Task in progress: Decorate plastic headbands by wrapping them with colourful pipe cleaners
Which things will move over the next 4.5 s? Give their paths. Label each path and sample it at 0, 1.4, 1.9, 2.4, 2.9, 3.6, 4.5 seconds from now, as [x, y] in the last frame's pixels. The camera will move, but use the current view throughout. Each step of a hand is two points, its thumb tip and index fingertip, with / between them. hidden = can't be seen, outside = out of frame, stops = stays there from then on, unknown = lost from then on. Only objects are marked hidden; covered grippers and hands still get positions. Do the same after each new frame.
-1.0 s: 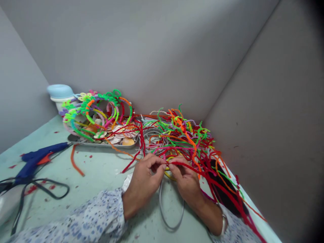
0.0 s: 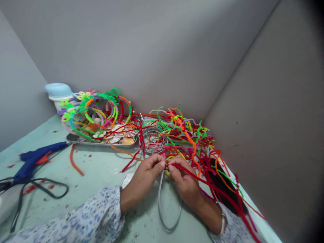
long red pipe cleaner: [218, 190] [211, 195] [214, 194] [211, 197] [209, 197] [206, 195] [215, 192]
left hand: [167, 162]/[167, 168] [165, 163]/[167, 166] [166, 163]/[166, 165] [164, 164]/[167, 167] [164, 168]/[169, 166] stops

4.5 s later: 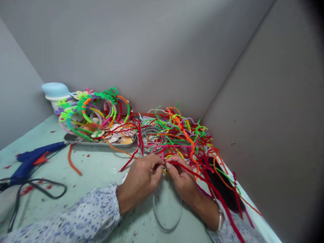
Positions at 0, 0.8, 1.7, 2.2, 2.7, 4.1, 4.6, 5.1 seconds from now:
grey plastic headband: [167, 230] [164, 224] [161, 224] [161, 224] [160, 221] [158, 225] [159, 228] [158, 231]
long red pipe cleaner: [213, 188] [228, 180] [220, 183] [217, 189] [216, 188] [221, 133] [229, 179] [213, 186]
left hand: [161, 166]/[166, 166] [158, 165]/[162, 167] [166, 160]/[160, 170] [165, 162]/[166, 167] [165, 161]/[166, 165] [163, 162]/[163, 169] [165, 164]/[167, 170] [166, 161]/[164, 167]

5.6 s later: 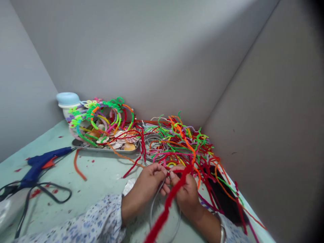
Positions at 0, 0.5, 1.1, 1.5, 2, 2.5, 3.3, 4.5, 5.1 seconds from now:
grey plastic headband: [165, 242] outside [160, 236] [159, 237] [159, 237] [157, 233] [158, 230] [162, 226] [164, 222]
long red pipe cleaner: [176, 189] [189, 198] [227, 184] [240, 185] [228, 189] [241, 162] [233, 192] [241, 188] [244, 190]
left hand: [169, 170]/[169, 175] [170, 177]/[174, 183] [170, 170]/[172, 175] [170, 170]/[173, 175] [170, 172]/[172, 177] [172, 171]/[173, 177] [172, 173]/[169, 171] [169, 172]/[171, 173] [169, 172]/[173, 172]

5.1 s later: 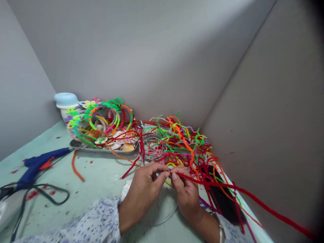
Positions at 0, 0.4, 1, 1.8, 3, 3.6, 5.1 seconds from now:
grey plastic headband: [162, 223] [165, 219] [168, 214] [169, 200] [176, 191] [174, 196] [165, 195]
long red pipe cleaner: [240, 190] [239, 192] [241, 190] [245, 187] [244, 134] [204, 132] [182, 136]
left hand: [168, 173]/[171, 173] [169, 173]/[173, 173] [172, 172]/[175, 173] [170, 174]/[179, 174] [173, 176]/[176, 182] [173, 176]/[177, 179] [164, 164]/[168, 173]
right hand: [175, 175]/[171, 175] [176, 174]/[171, 175] [178, 174]/[173, 175] [178, 175]/[173, 177] [179, 170]/[175, 176] [177, 167]/[175, 177] [173, 174]/[166, 170]

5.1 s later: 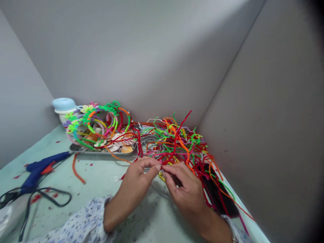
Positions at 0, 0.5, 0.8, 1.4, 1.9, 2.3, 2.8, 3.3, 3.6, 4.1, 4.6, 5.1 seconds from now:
grey plastic headband: [161, 193] [162, 192] [163, 192] [163, 190] [162, 186] [162, 183] [160, 177] [160, 178] [166, 179] [168, 179] [172, 177] [172, 177]
long red pipe cleaner: [176, 138] [172, 138] [172, 138] [171, 139] [169, 142] [166, 145] [164, 155] [163, 161] [164, 166] [165, 185] [162, 194] [162, 198]
left hand: [160, 165]/[164, 173] [159, 168]/[163, 172] [158, 168]/[162, 172] [158, 170]/[161, 173] [158, 172]/[161, 176] [156, 175]/[161, 177] [159, 175]/[162, 180] [159, 177]/[162, 181] [161, 174]/[159, 186] [163, 173]/[160, 185] [164, 169]/[165, 180] [163, 167]/[164, 176]
right hand: [168, 174]/[161, 170] [168, 174]/[161, 171] [169, 176]/[161, 171] [166, 174]/[161, 171] [165, 176]/[161, 173] [166, 176]/[162, 174] [164, 178]/[164, 180] [165, 180]/[165, 185] [163, 178]/[165, 184] [164, 178]/[166, 178] [171, 177]/[167, 175] [168, 180]/[160, 178]

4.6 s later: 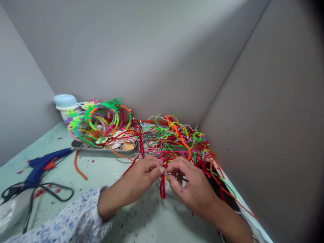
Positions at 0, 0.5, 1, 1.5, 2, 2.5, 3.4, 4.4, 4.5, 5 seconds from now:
grey plastic headband: [173, 175] [173, 175] [162, 180] [165, 194] [172, 197] [174, 199] [174, 184] [172, 180] [180, 184] [181, 185]
long red pipe cleaner: [163, 192] [163, 196] [162, 217] [174, 206] [237, 186] [233, 155] [220, 151] [194, 145] [200, 143] [187, 146]
left hand: [164, 167]/[165, 178] [163, 165]/[165, 174] [166, 169]/[166, 177] [163, 171]/[163, 176] [163, 173]/[165, 180] [166, 175]/[169, 182] [163, 176]/[169, 183] [164, 170]/[165, 177] [164, 171]/[166, 177] [162, 172]/[165, 178]
right hand: [172, 175]/[168, 173] [169, 178]/[161, 176] [169, 179]/[161, 177] [166, 173]/[163, 173] [167, 171]/[165, 173] [167, 172]/[168, 174] [168, 169]/[168, 174] [168, 176]/[163, 172] [169, 175]/[165, 172] [169, 176]/[165, 174]

